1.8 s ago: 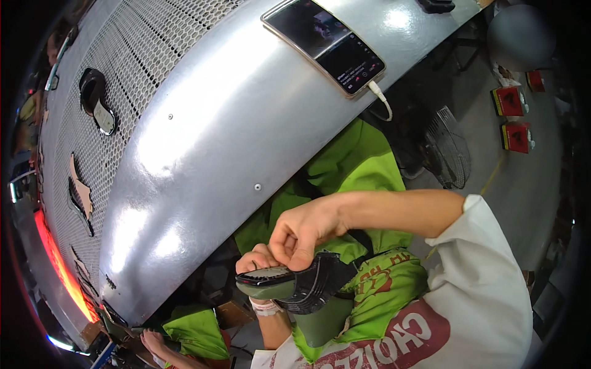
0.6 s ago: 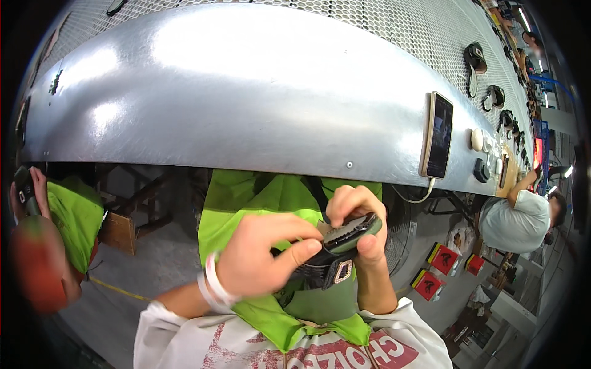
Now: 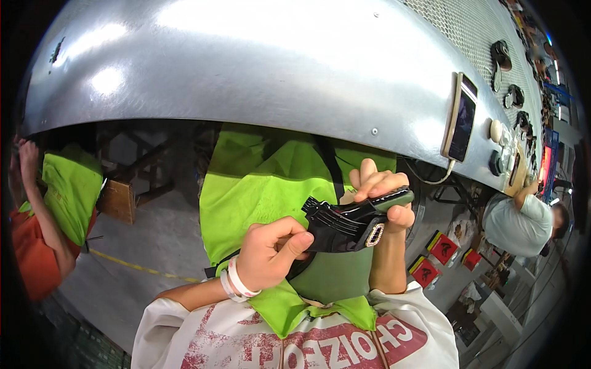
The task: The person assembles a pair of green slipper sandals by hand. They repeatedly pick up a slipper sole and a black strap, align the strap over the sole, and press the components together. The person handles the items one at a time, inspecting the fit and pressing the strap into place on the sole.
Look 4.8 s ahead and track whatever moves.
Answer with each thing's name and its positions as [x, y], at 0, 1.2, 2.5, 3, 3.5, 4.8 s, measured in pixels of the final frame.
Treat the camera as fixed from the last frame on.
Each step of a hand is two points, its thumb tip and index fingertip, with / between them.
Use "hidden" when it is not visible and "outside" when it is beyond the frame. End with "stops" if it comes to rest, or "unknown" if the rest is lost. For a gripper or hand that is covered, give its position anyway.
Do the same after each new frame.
green plastic shoe last: [337, 263] [278, 257] [322, 258] [294, 263] [280, 259] [284, 263]
black sandal sole with grey insole: [374, 199] [239, 185] [278, 225] [267, 227] [265, 226] [276, 181]
black buckled strap with tan lining: [340, 228] [260, 217] [309, 218] [295, 217] [291, 231] [252, 194]
left hand: [312, 236]/[305, 243] [247, 263]/[282, 218] [233, 208]/[267, 178] [219, 214]/[248, 183] [247, 243]/[245, 181] [272, 259]/[275, 176]
right hand: [394, 220]/[373, 195] [321, 235]/[323, 224] [307, 239]/[306, 185] [285, 253]/[294, 188] [280, 269]/[301, 192] [293, 274]/[327, 207]

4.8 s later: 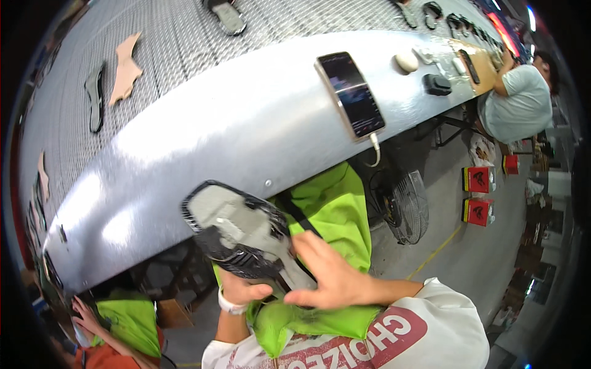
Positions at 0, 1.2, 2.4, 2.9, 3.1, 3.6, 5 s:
green plastic shoe last: [263, 291] [154, 170] [117, 197] stops
black sandal sole with grey insole: [254, 242] outside stops
black buckled strap with tan lining: [242, 258] outside stops
black sandal sole with grey insole: [95, 97] [95, 97] [95, 97] [95, 97] [88, 70] [73, 84] [154, 294]
black buckled strap with tan lining: [126, 70] [126, 70] [126, 70] [134, 50] [130, 47] [102, 68] [149, 294]
left hand: [272, 292]/[250, 239] [160, 202]/[135, 183] [138, 206]/[119, 179] [151, 54]/[122, 55] [146, 58]/[118, 57] [104, 93]/[91, 87] [187, 344]/[159, 305]
right hand: [285, 296]/[290, 241] [170, 94]/[172, 101] [152, 105]/[155, 110] [141, 113]/[146, 117] [140, 115]/[144, 119] [132, 122]/[137, 123] [170, 320]/[154, 300]

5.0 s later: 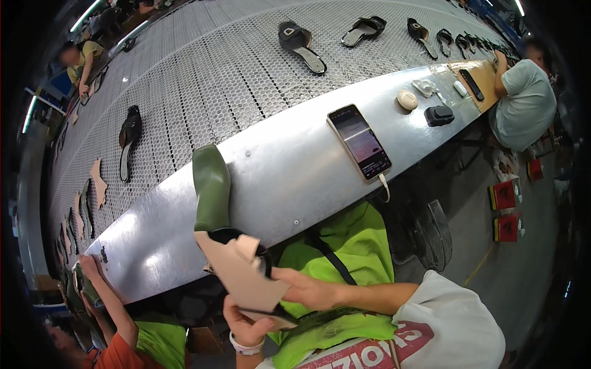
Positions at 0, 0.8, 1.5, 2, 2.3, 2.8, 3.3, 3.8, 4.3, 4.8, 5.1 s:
green plastic shoe last: [212, 196] [212, 196] [211, 238] [277, 292] [273, 293] [265, 296] [258, 296] [233, 302] stops
black sandal sole with grey insole: [254, 268] [268, 269] [261, 247] [261, 252] [258, 252] [253, 255] [247, 258] [231, 264] stops
black buckled strap with tan lining: [242, 274] [133, 305] [170, 292] [215, 315] [229, 297] [210, 299] [205, 302] [242, 308] [228, 308] [235, 319] [241, 306]
left hand: [271, 324]/[245, 289] [180, 311]/[151, 287] [212, 287]/[197, 268] [243, 304]/[239, 291] [254, 292]/[244, 283] [246, 290]/[238, 284] [241, 292]/[233, 286] [222, 305]/[213, 290] [218, 313]/[206, 300] [208, 309]/[215, 310] [214, 301]/[216, 298]
right hand: [270, 288]/[250, 276] [271, 291]/[263, 257] [264, 253]/[258, 227] [276, 291]/[264, 283] [271, 289]/[262, 286] [264, 290]/[255, 288] [258, 294]/[249, 289] [261, 291]/[259, 294] [262, 299]/[254, 290] [250, 299]/[248, 295] [255, 285]/[252, 277]

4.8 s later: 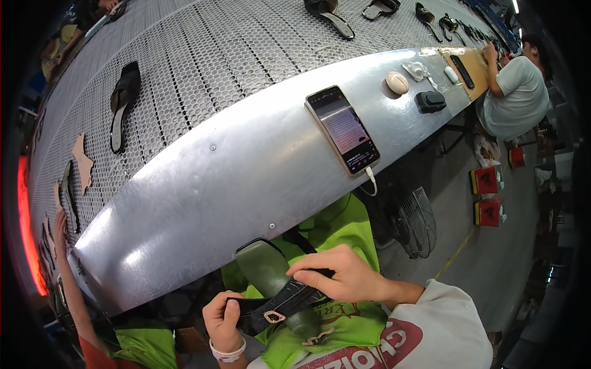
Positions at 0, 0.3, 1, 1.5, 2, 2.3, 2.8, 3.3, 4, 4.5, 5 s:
green plastic shoe last: [279, 288] [279, 288] [266, 295] [258, 297] [252, 330] [252, 343] [242, 337] [246, 332] [236, 322] [257, 322] [254, 329]
black sandal sole with grey insole: [257, 242] [257, 242] [245, 250] [240, 252] [226, 290] [219, 315] [235, 304] [255, 289] [242, 287] [251, 282] [253, 288]
black buckled strap with tan lining: [280, 306] [278, 289] [268, 282] [262, 284] [252, 313] [249, 331] [244, 323] [255, 318] [255, 316] [258, 308] [260, 314]
left hand: [235, 300]/[241, 300] [237, 289]/[237, 285] [224, 277]/[232, 271] [219, 278]/[228, 279] [209, 292]/[218, 291] [210, 309]/[216, 309] [221, 298]/[228, 302] [241, 305]/[240, 304] [238, 324]/[236, 295] [241, 324]/[245, 326] [251, 322]/[251, 303]
right hand: [299, 277]/[292, 272] [294, 260]/[287, 252] [271, 251]/[261, 252] [263, 254]/[257, 256] [249, 289]/[246, 286] [242, 312]/[243, 308] [250, 325]/[250, 304] [252, 298]/[263, 278] [251, 306]/[231, 287] [252, 299]/[244, 291] [251, 304]/[242, 296]

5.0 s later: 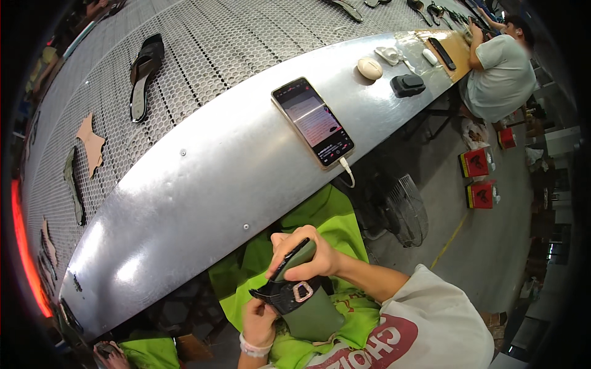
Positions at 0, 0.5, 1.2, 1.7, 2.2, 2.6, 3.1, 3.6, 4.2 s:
green plastic shoe last: [305, 297] [268, 329] [254, 348] [253, 327] [248, 332] stops
black sandal sole with grey insole: [288, 258] [211, 300] [247, 334] [245, 317] [240, 321] [239, 322] [241, 323] [237, 324] [242, 325]
black buckled strap with tan lining: [286, 295] [240, 307] [247, 352] [241, 308] [245, 311] [245, 312] [249, 318] [246, 319] [254, 319]
left hand: [279, 305]/[275, 286] [253, 339]/[261, 305] [227, 323]/[253, 300] [198, 323]/[209, 298] [204, 328]/[219, 303] [208, 331]/[222, 306] [219, 336]/[222, 307] [228, 341]/[217, 305] [251, 345]/[223, 305]
right hand: [286, 278]/[273, 271] [249, 302]/[244, 276] [265, 346]/[253, 324] [248, 317]/[233, 296] [242, 325]/[228, 297] [245, 334]/[230, 297] [251, 343]/[234, 298] [249, 346]/[232, 298] [257, 353]/[237, 297]

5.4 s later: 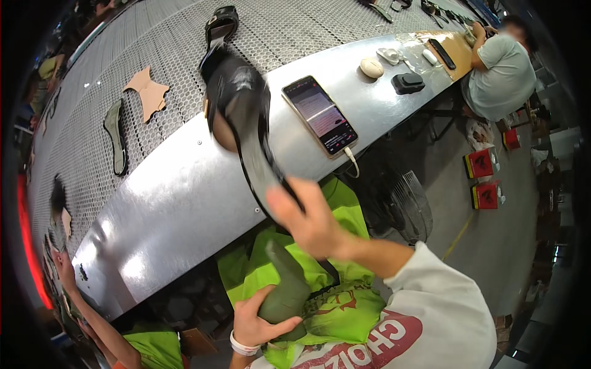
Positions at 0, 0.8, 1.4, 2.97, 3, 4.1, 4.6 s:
green plastic shoe last: [284, 291] [155, 214] [140, 223] [140, 223] [140, 223] [140, 223] [128, 237]
black sandal sole with grey insole: [254, 148] [245, 39] stops
black buckled strap with tan lining: [236, 92] [270, 22] stops
black sandal sole with grey insole: [115, 136] [115, 136] [113, 116] [92, 262] [100, 264] [215, 295] [201, 285]
black buckled strap with tan lining: [148, 93] [148, 93] [148, 93] [80, 310] [87, 312] [95, 340] [102, 278]
left hand: [293, 317]/[270, 288] [158, 231]/[136, 222] [138, 116]/[123, 112] [115, 325]/[92, 297] [130, 333]/[102, 305] [129, 324]/[111, 310] [137, 280]/[126, 272]
right hand: [269, 191]/[275, 201] [176, 112]/[176, 119] [162, 115]/[169, 128] [115, 227]/[113, 220] [121, 269]/[111, 249] [209, 303]/[201, 278] [202, 297]/[195, 264]

